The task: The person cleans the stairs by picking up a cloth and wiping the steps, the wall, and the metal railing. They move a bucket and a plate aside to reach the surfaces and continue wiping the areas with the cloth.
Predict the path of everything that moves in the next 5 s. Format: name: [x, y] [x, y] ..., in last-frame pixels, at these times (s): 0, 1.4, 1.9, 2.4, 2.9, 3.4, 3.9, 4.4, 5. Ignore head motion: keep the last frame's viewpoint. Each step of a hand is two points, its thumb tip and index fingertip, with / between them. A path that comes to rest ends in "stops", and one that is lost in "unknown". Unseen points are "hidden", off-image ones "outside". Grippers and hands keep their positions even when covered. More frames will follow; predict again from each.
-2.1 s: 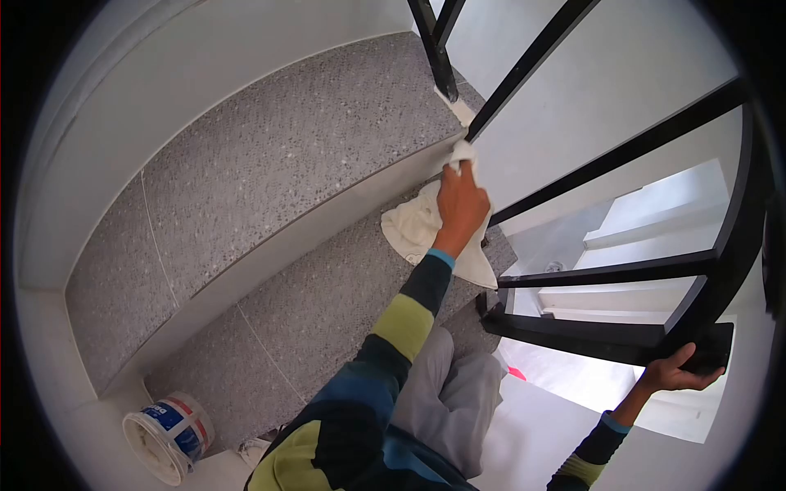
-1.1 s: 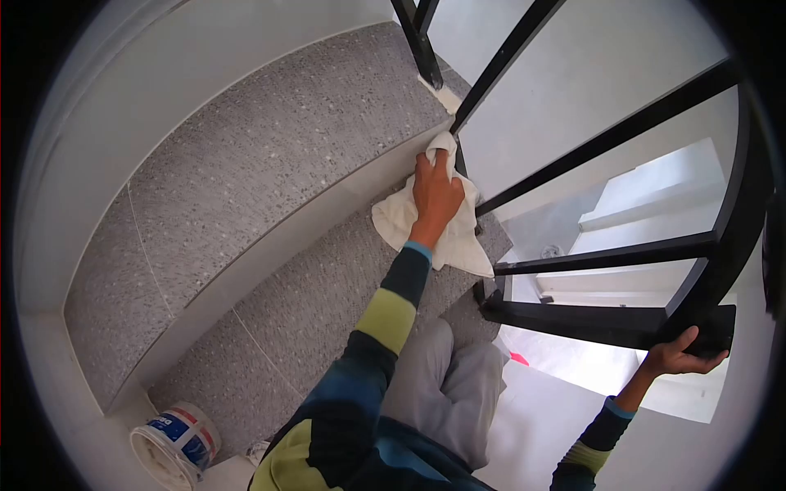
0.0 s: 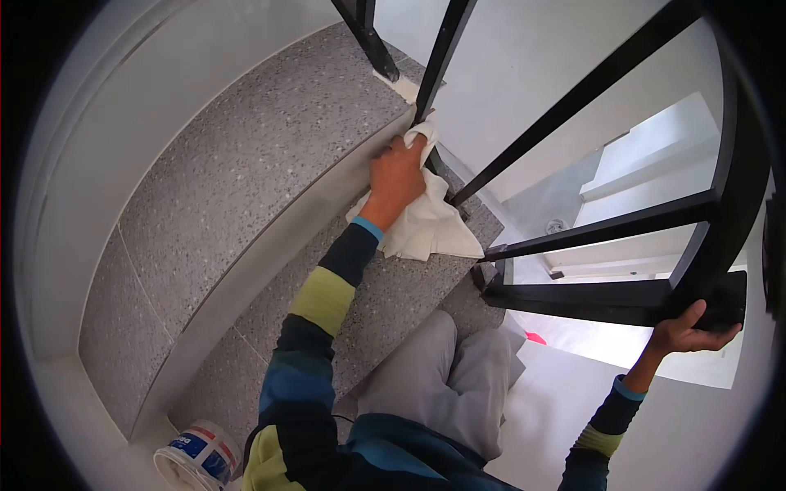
white cloth: [420, 215] [414, 228] [426, 235] [424, 316] [439, 228] [421, 212] [465, 248] [469, 204] hidden
left hand: [413, 167]/[419, 140] [440, 217]/[447, 186] [448, 227]/[447, 196] [444, 295]/[445, 274] [333, 271]/[331, 261] [327, 271]/[327, 261] [326, 269]/[325, 264] stops
right hand: [705, 290]/[736, 320] [705, 290]/[737, 318] [704, 290]/[737, 321] [416, 355]/[428, 306] [459, 209]/[486, 189] [421, 174]/[421, 145] [495, 225]/[500, 203] [476, 166]/[468, 161] unknown

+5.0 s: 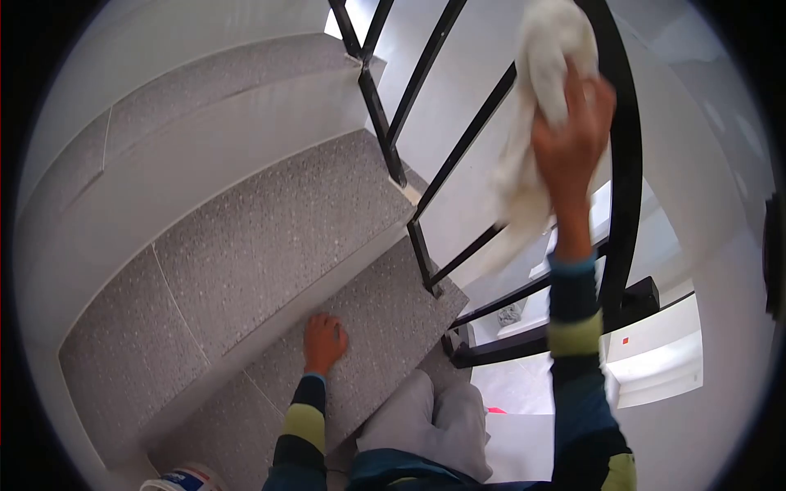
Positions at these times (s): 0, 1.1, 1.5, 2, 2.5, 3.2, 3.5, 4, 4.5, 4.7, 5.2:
white cloth: [540, 117] [402, 90] [439, 72] outside [589, 313] [588, 336] [631, 307] [632, 333] [606, 333] [655, 330] [625, 165]
right hand: [545, 102]/[558, 64] [426, 77]/[410, 56] [445, 34]/[430, 28] outside [595, 320]/[596, 304] [596, 351]/[615, 332] [633, 296]/[663, 285] [664, 302]/[680, 303] [634, 321]/[655, 306] [686, 324]/[714, 315] [620, 118]/[629, 117]

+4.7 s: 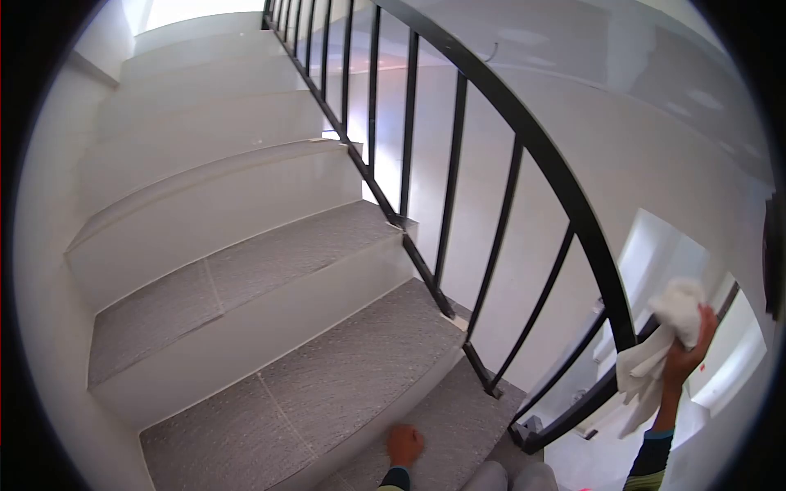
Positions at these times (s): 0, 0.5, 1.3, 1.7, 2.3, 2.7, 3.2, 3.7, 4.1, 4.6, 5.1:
white cloth: [657, 346] [592, 247] [561, 400] [486, 449] [454, 481] outside outside [259, 488] [196, 462] [207, 464] [209, 462]
left hand: [416, 431]/[412, 433] [416, 431]/[412, 431] [479, 425]/[479, 415] [475, 437]/[489, 427] [472, 459]/[467, 447] outside/[352, 473] outside/[355, 486] outside/[234, 476] [175, 468]/[171, 439] [231, 472]/[195, 444] [221, 469]/[199, 447]
right hand: [684, 326]/[702, 303] [573, 219]/[586, 207] [573, 378]/[586, 345] [497, 470]/[498, 417] [500, 470]/[489, 446] [534, 423]/[528, 411] [650, 290]/[667, 277] [640, 304]/[644, 300] stops

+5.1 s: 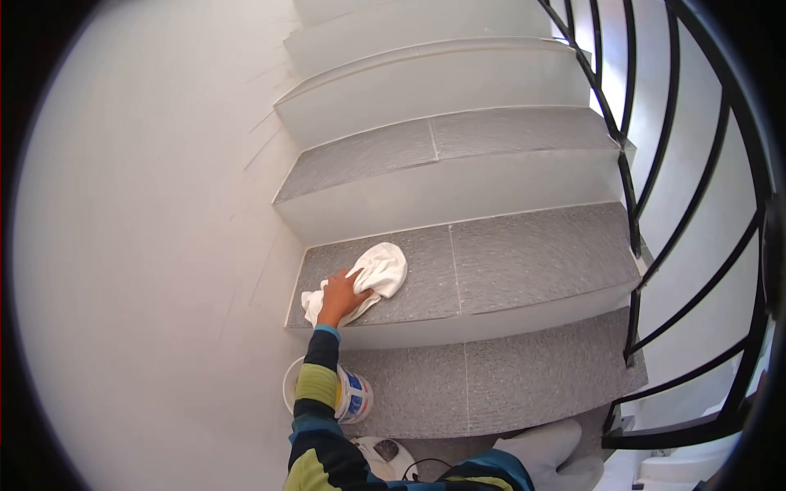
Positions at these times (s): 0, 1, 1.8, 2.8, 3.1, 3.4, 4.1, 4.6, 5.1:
white cloth: [362, 281] [443, 155] [569, 115] [565, 112] stops
left hand: [370, 290]/[361, 267] [430, 169]/[427, 137] [588, 122]/[576, 107] [576, 107]/[560, 99] [624, 157]/[624, 140] [619, 392]/[618, 396] [537, 475]/[549, 461] stops

